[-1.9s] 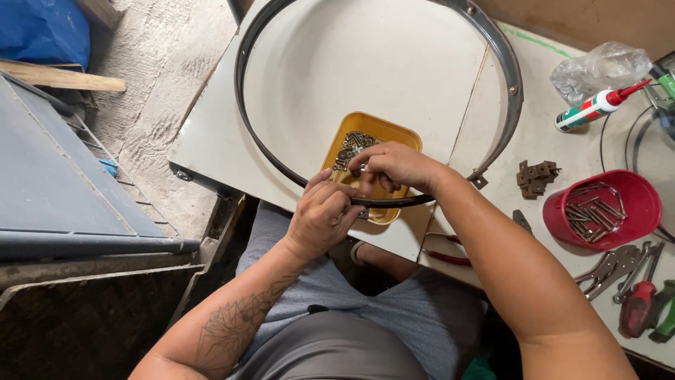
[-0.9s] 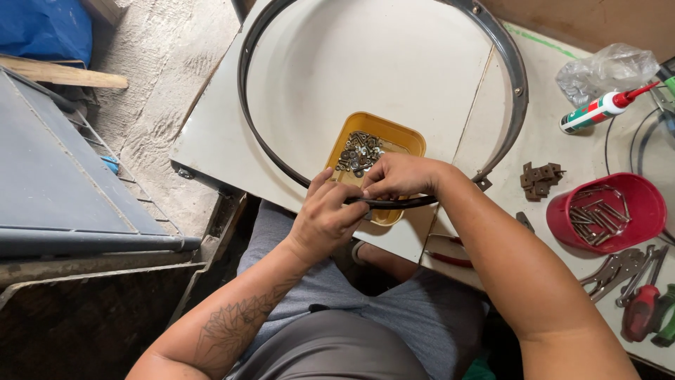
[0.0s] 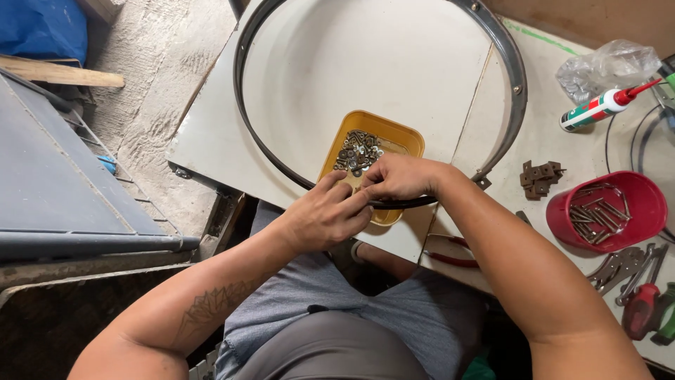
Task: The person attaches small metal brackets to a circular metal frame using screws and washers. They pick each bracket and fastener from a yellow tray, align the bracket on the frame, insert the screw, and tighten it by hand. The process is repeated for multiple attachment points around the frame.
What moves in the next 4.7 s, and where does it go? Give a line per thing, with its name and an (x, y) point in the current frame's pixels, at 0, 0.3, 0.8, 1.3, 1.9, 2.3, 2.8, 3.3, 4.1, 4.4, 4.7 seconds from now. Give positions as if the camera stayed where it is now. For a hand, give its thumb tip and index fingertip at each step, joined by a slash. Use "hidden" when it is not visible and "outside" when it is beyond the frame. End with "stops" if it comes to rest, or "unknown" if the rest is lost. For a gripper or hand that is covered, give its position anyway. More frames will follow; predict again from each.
left hand: (368, 209)/(367, 210) (368, 205)/(366, 202) (367, 205)/(351, 214) (372, 204)/(355, 213) (371, 205)/(357, 213) (375, 205)/(357, 216) (375, 206)/(357, 215) (374, 206)/(357, 214) (373, 208)/(357, 213) (372, 208)/(357, 212) (350, 201)/(338, 205)
right hand: (361, 200)/(366, 203) (362, 195)/(367, 201) (363, 196)/(362, 197) (367, 193)/(367, 196) (368, 195)/(372, 200) (368, 193)/(365, 196) (366, 195)/(365, 197) (368, 193)/(365, 195) (367, 191)/(371, 194) (368, 187)/(370, 187) (376, 186)/(388, 189)

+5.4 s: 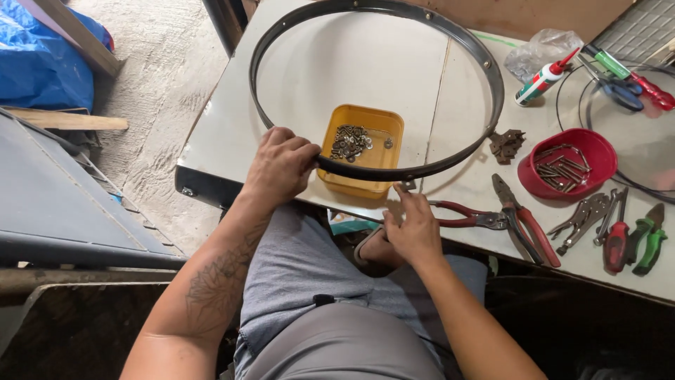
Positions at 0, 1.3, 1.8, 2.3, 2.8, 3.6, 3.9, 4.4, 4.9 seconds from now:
large dark metal ring: (376, 89) (378, 88) (379, 93) (363, 92) (350, 77) (350, 83) stops
yellow tray of fasteners: (361, 150) (361, 150) (361, 150) (362, 167) stops
small rusty angle bracket: hidden hidden hidden hidden hidden (511, 137) (511, 137) (521, 134) (406, 129)
small metal angle bracket: (408, 186) (443, 176) (441, 182) (450, 168) (463, 127) (457, 133) stops
left hand: (319, 164)/(319, 154) (347, 183)/(335, 168) (300, 164)/(306, 141) (340, 184)/(328, 173) (370, 170)/(357, 159) (368, 156)/(356, 154) (364, 152)/(356, 156) (365, 133)/(362, 128) (364, 127)/(366, 116)
right hand: (387, 214)/(396, 186) (386, 222)/(381, 204) (385, 230)/(386, 203) (382, 217)/(382, 207) (391, 214)/(395, 194) (515, 145)/(513, 132) (514, 142)/(513, 134) (528, 143)/(534, 143) (413, 117)/(403, 114)

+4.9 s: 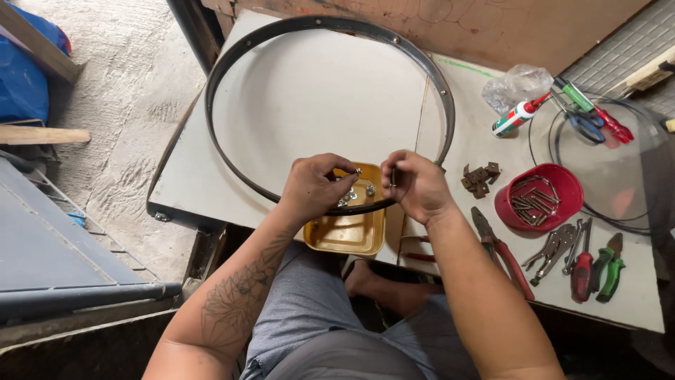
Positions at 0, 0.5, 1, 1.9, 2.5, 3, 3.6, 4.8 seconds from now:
small rusty angle bracket: (392, 176) (353, 172) (356, 172) (354, 174) (354, 174) (361, 172) (357, 174) (386, 171)
left hand: (351, 176)/(354, 167) (347, 168)/(345, 168) (346, 160)/(344, 176) (343, 159)/(342, 176) (344, 160)/(342, 178) (342, 172)/(344, 162) (358, 181)/(360, 169) (340, 199)/(335, 198)
right hand: (399, 164)/(389, 161) (351, 173)/(352, 169) (356, 172)/(357, 166) (351, 177)/(358, 165) (353, 177)/(357, 166) (366, 169)/(363, 164) (357, 173)/(360, 166) (385, 167)/(389, 163)

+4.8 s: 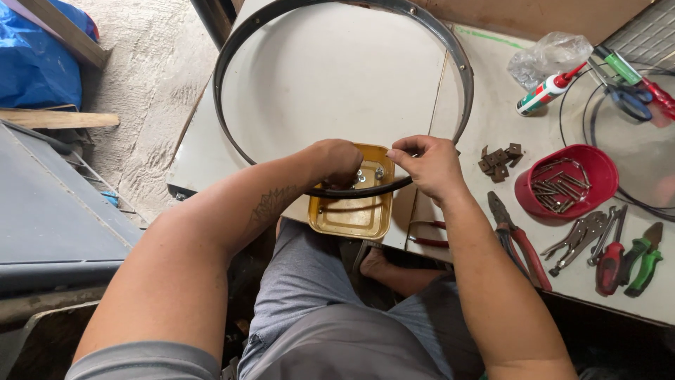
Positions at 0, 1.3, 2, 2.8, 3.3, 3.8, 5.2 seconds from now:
small rusty angle bracket: (391, 154) (386, 156) (380, 159) (372, 182) (373, 186) (372, 181) (370, 180)
small silver screw: hidden (377, 160) (367, 159) (370, 180) (370, 184) (368, 182) (366, 190)
left hand: (348, 183)/(343, 182) (370, 163)/(368, 164) (362, 160)/(357, 163) (367, 181)/(365, 180) (368, 186)/(369, 183) (376, 191)/(378, 171) (364, 193)/(361, 186)
right hand: (390, 151)/(395, 146) (397, 138)/(393, 145) (386, 154)/(384, 155) (374, 189)/(376, 177) (369, 195)/(373, 177) (377, 180)/(378, 173) (374, 187)/(380, 182)

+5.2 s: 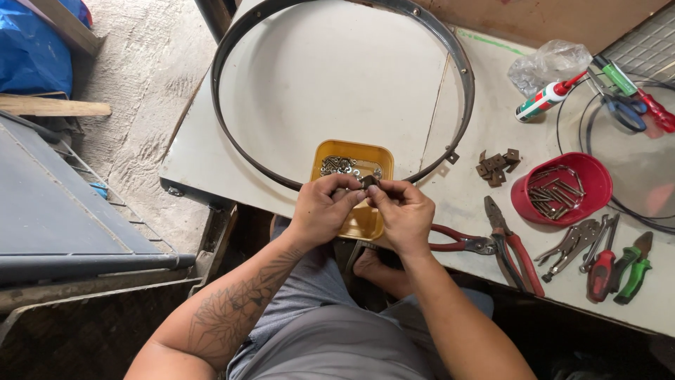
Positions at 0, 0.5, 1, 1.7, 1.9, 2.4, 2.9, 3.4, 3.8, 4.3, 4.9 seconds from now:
small rusty angle bracket: (369, 182) (365, 191) (365, 194) (359, 213) (356, 214) (355, 206) (357, 205) (357, 203) (352, 203) stops
left hand: (362, 195)/(360, 187) (361, 201)/(356, 197) (361, 207)/(358, 202) (356, 214)/(357, 211) (352, 214)/(354, 210) (348, 206)/(349, 202) (349, 202)/(352, 202) (347, 201)/(350, 201) stops
right hand: (373, 189)/(379, 184) (369, 196)/(375, 193) (369, 198)/(373, 194) (363, 211)/(361, 201) (361, 210)/(356, 200) (361, 205)/(370, 202) (364, 204)/(373, 189) (367, 203)/(362, 181) (354, 209)/(357, 193) (355, 206)/(354, 196) (353, 198)/(355, 195)

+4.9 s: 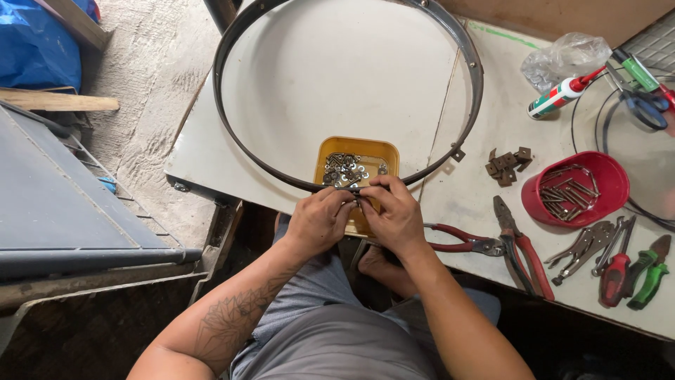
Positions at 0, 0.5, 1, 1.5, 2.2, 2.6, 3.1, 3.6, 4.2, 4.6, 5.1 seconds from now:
small rusty angle bracket: (358, 198) (357, 198) (356, 197) (356, 197) (358, 197) (349, 223) (345, 223) (341, 224) (353, 200) stops
small silver screw: hidden hidden hidden hidden hidden (344, 192) (323, 189) (321, 195) (349, 205) (353, 209) hidden
left hand: (351, 202)/(352, 200) (354, 201)/(350, 199) (354, 200)/(349, 201) (353, 199)/(349, 200) (354, 200)/(354, 199) (343, 193)/(342, 190) (323, 191)/(321, 192) (321, 198)/(319, 199) (349, 207)/(345, 207) (351, 203)/(344, 204) (346, 206)/(342, 209)
right hand: (360, 196)/(361, 193) (360, 198)/(357, 195) (359, 197)/(358, 197) (360, 194)/(356, 192) (360, 195)/(357, 189) (361, 190)/(362, 183) (324, 223)/(321, 220) (347, 219)/(340, 215) (358, 206)/(363, 199) (360, 212)/(369, 204) (371, 199)/(365, 187)

